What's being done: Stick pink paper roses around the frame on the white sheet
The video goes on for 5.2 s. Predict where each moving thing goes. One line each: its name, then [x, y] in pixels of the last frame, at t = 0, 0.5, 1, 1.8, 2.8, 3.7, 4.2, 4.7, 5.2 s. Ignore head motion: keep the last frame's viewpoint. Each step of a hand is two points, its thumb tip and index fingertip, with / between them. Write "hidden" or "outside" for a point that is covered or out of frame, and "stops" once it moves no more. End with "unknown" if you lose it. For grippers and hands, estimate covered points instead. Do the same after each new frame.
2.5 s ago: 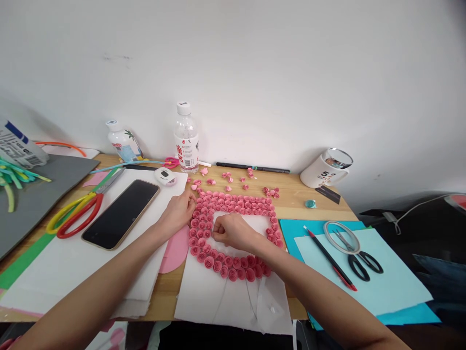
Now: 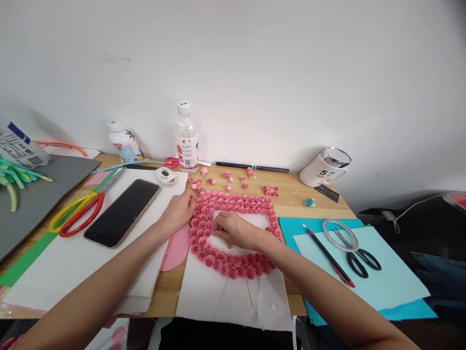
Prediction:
white tape backing strip: hidden hidden hidden [213, 239] [213, 240] [220, 235] [219, 236] [222, 233] [219, 232]
right hand: [216, 231]/[220, 236] [217, 233]/[219, 239] [218, 227]/[219, 234] [221, 234]/[221, 238] [223, 236]/[224, 238] [227, 232]/[228, 232] [221, 232]/[225, 229] [229, 229]/[225, 232] [227, 228]/[218, 234]

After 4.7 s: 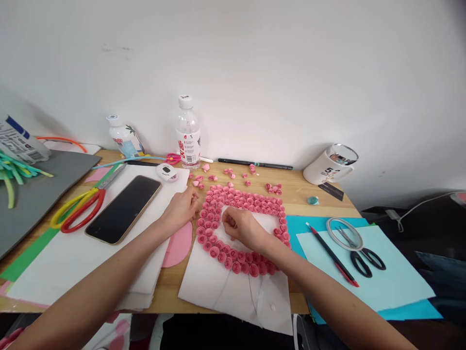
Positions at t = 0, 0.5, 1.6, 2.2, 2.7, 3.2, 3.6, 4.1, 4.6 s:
white tape backing strip: [224, 230] [220, 229] [262, 254] [265, 302] [277, 334] hidden hidden hidden hidden
pink paper rose: [280, 186] [280, 186] [280, 186] [280, 186] [280, 186] [280, 186] [280, 186] [280, 186] [233, 200]
left hand: [195, 201]/[197, 202] [195, 202]/[197, 202] [198, 196]/[200, 197] [255, 247]/[257, 238] [256, 244]/[251, 238] [260, 254]/[250, 251] [261, 249]/[247, 247] [245, 251]/[261, 258] [223, 191]/[221, 193]
right hand: [231, 227]/[226, 229] [229, 225]/[220, 231] [267, 243]/[259, 253] outside outside outside [289, 183]/[285, 181] [285, 178]/[283, 180] [240, 205]/[234, 208]

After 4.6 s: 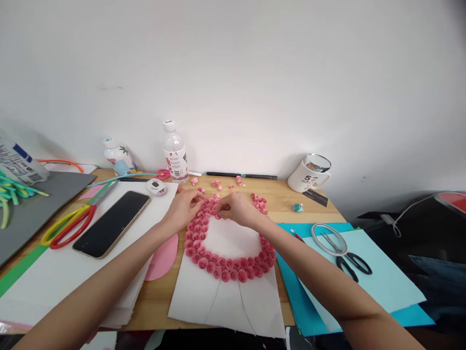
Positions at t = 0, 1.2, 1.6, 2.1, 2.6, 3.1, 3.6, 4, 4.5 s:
pink paper rose: [218, 211] [210, 214] [212, 216] [210, 217] [209, 217] hidden hidden hidden hidden
pink paper rose: hidden hidden hidden hidden [232, 189] [215, 220] [215, 220] [216, 220] [221, 219]
left hand: [206, 203]/[206, 205] [205, 216]/[203, 219] [206, 216]/[206, 218] [208, 217]/[212, 218] [202, 215]/[213, 221] stops
right hand: [223, 215]/[217, 219] [216, 214]/[212, 215] [216, 215]/[214, 220] [221, 207]/[219, 213] [232, 194]/[228, 196] [218, 219]/[214, 223] [217, 219]/[215, 224] [219, 220]/[217, 225] [220, 196]/[213, 198]

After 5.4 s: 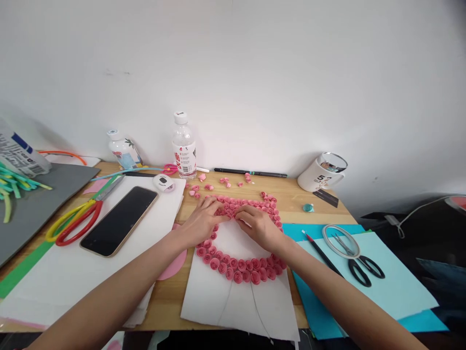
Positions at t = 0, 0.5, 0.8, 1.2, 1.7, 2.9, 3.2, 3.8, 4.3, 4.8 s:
pink paper rose: [264, 194] [264, 194] [264, 194] [263, 193] [263, 192] [240, 215] [240, 216] hidden hidden hidden
pink paper rose: hidden hidden hidden hidden hidden hidden hidden [273, 196] [262, 205] [248, 216]
left hand: [211, 220]/[231, 220] [211, 219]/[229, 221] [219, 220]/[230, 221] [219, 218]/[230, 221] [231, 213]/[236, 222] [230, 215]/[235, 220] [231, 214]/[239, 218] [237, 221]/[242, 228] [238, 220]/[243, 226] [241, 224]/[241, 230]
right hand: [239, 219]/[236, 224] [241, 220]/[234, 224] [239, 223]/[229, 225] [266, 196]/[259, 197] [260, 191]/[256, 192] [241, 216]/[240, 220] [241, 215]/[240, 217] [278, 200]/[273, 199] [268, 208]/[263, 211] [255, 214]/[249, 218]

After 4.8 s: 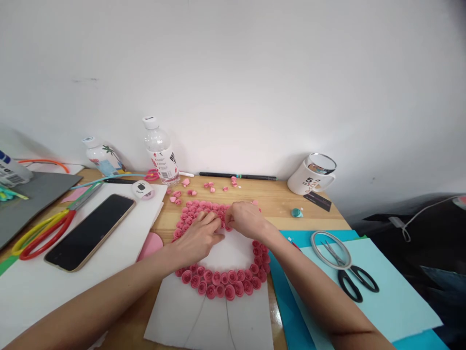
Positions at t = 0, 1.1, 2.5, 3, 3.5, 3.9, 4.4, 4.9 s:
pink paper rose: hidden [253, 202] [229, 222] [230, 222] [233, 222] hidden hidden hidden
pink paper rose: hidden hidden hidden hidden hidden [254, 204] [255, 202] [237, 221]
left hand: [220, 234]/[221, 240] [217, 232]/[230, 232] [210, 229]/[225, 225] [214, 234]/[228, 229] [211, 235]/[231, 224] [203, 234]/[234, 223] [199, 241]/[234, 225] [207, 234]/[230, 224]
right hand: [236, 223]/[229, 227] [256, 204]/[253, 201] [237, 227]/[234, 228] [239, 220]/[233, 224] [241, 209]/[235, 210] [259, 202]/[251, 203] [260, 202]/[253, 202] [244, 225]/[239, 228]

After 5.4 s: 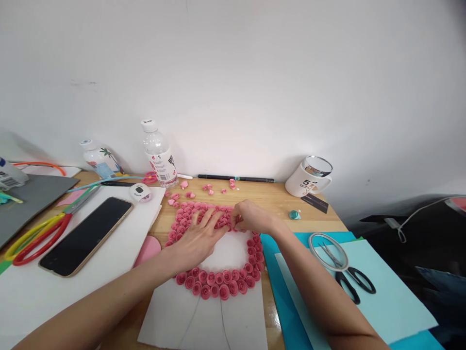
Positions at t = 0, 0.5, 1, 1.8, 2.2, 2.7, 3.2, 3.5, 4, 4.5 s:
pink paper rose: [224, 192] [224, 192] [224, 192] [237, 197] [243, 225] [240, 226] [235, 229] stops
right hand: [242, 228]/[237, 232] [237, 227]/[237, 223] [244, 197]/[239, 199] [241, 202]/[236, 204] [251, 228]/[245, 234] [245, 226]/[242, 225] [240, 228]/[239, 232] [238, 227]/[238, 232] stops

